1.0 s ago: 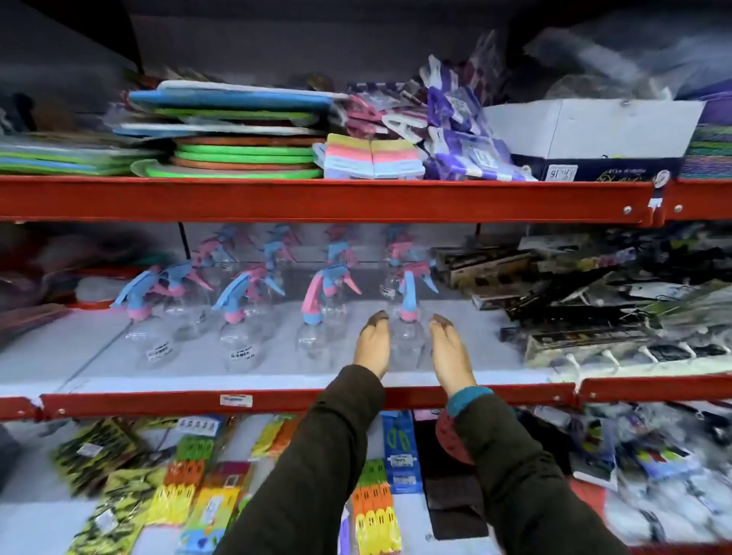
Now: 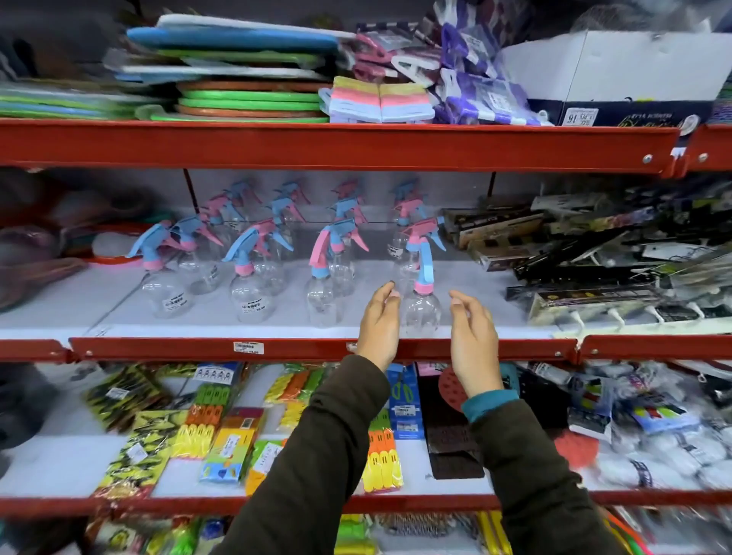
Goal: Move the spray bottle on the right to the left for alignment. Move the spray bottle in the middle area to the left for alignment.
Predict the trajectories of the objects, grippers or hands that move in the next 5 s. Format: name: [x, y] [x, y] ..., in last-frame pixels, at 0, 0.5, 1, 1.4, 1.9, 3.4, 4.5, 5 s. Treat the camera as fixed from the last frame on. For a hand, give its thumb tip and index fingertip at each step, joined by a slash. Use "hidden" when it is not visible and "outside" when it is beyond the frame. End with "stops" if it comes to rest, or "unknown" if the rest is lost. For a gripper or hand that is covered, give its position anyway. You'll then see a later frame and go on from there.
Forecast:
clear spray bottle with blue head: [162, 283] [162, 283] [162, 283] [162, 283] [162, 283] [162, 283] [150, 303] [145, 304]
left hand: [395, 297]/[394, 283] [295, 290]/[297, 280] [304, 283]/[324, 281] [310, 285]/[330, 290] [261, 299]/[276, 288] [155, 305]/[177, 296] [115, 289]/[137, 298] [110, 289]/[138, 292]
right hand: [457, 303]/[446, 293] [345, 291]/[343, 284] [335, 291]/[330, 283] [347, 304]/[335, 289] [309, 324]/[307, 307] [198, 325]/[202, 307] [150, 314]/[167, 297] [137, 313]/[158, 297]

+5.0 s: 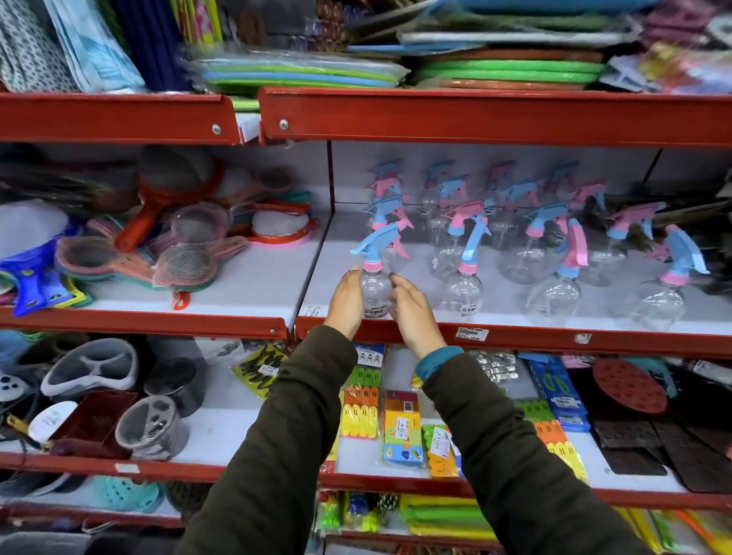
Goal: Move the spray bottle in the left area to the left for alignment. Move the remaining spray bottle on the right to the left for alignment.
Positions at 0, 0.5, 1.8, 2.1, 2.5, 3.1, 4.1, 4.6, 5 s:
clear spray bottle with pink head: [558, 288] [558, 288] [558, 288] [558, 288] [558, 288] [565, 289] [567, 290] [575, 294] [575, 294]
left hand: [359, 268]/[377, 271] [359, 268]/[378, 267] [462, 266]/[467, 271] [460, 276]/[454, 274] [467, 297]/[446, 279] [586, 279]/[564, 279] [578, 273]/[551, 275] [577, 286]/[544, 276] [668, 318]/[660, 306]
right hand: [392, 293]/[387, 277] [393, 297]/[390, 279] [497, 303]/[489, 286] [493, 299]/[486, 282] [533, 310]/[519, 283] [593, 293]/[575, 282] [597, 306]/[577, 289] [630, 310]/[605, 294] outside/[707, 312]

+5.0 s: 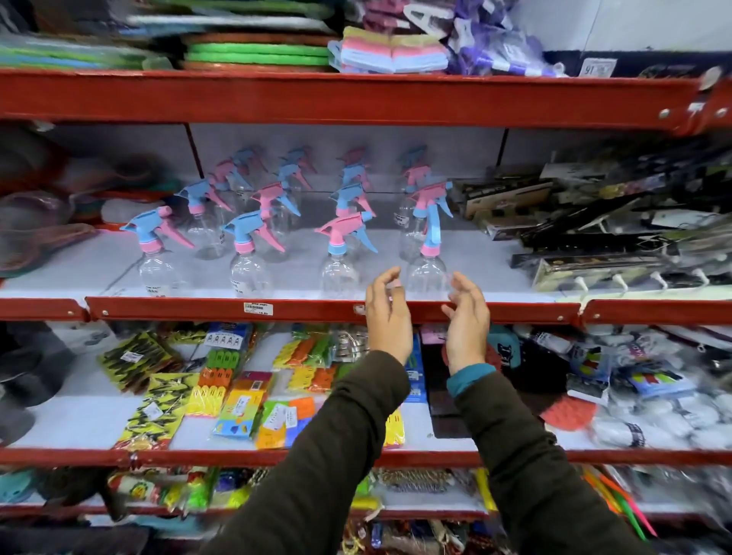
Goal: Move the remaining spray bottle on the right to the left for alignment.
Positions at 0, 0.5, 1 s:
left hand: [396, 284]/[402, 273] [418, 249]/[426, 253] [420, 259]/[419, 254]
right hand: [457, 297]/[449, 278] [456, 285]/[441, 269] [452, 279]/[445, 264]

